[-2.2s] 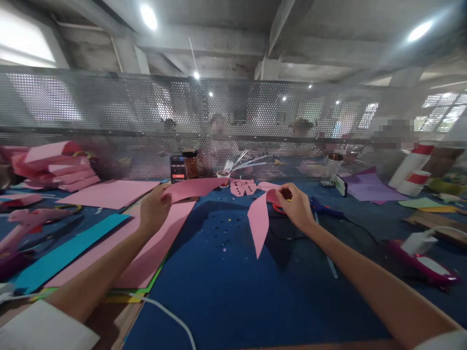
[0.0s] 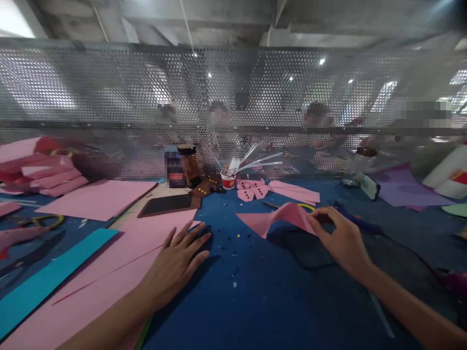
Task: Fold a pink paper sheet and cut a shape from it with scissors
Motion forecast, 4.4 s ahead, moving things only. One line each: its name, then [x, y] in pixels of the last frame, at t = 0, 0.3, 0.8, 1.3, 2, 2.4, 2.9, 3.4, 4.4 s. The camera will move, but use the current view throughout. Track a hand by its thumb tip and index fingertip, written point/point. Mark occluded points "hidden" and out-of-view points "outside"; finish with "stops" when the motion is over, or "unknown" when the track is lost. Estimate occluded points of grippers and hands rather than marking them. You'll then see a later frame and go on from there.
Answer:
left hand: [207, 253]/[213, 234] [211, 265]/[220, 243] [214, 286]/[227, 257] [217, 281]/[229, 253] [227, 300]/[238, 262] [226, 289]/[234, 255] [227, 295]/[237, 260] [232, 288]/[238, 252] [232, 287]/[241, 260]
right hand: [311, 218]/[313, 218] [312, 222]/[313, 222] [313, 226]/[315, 226] [315, 226]/[315, 225] stops

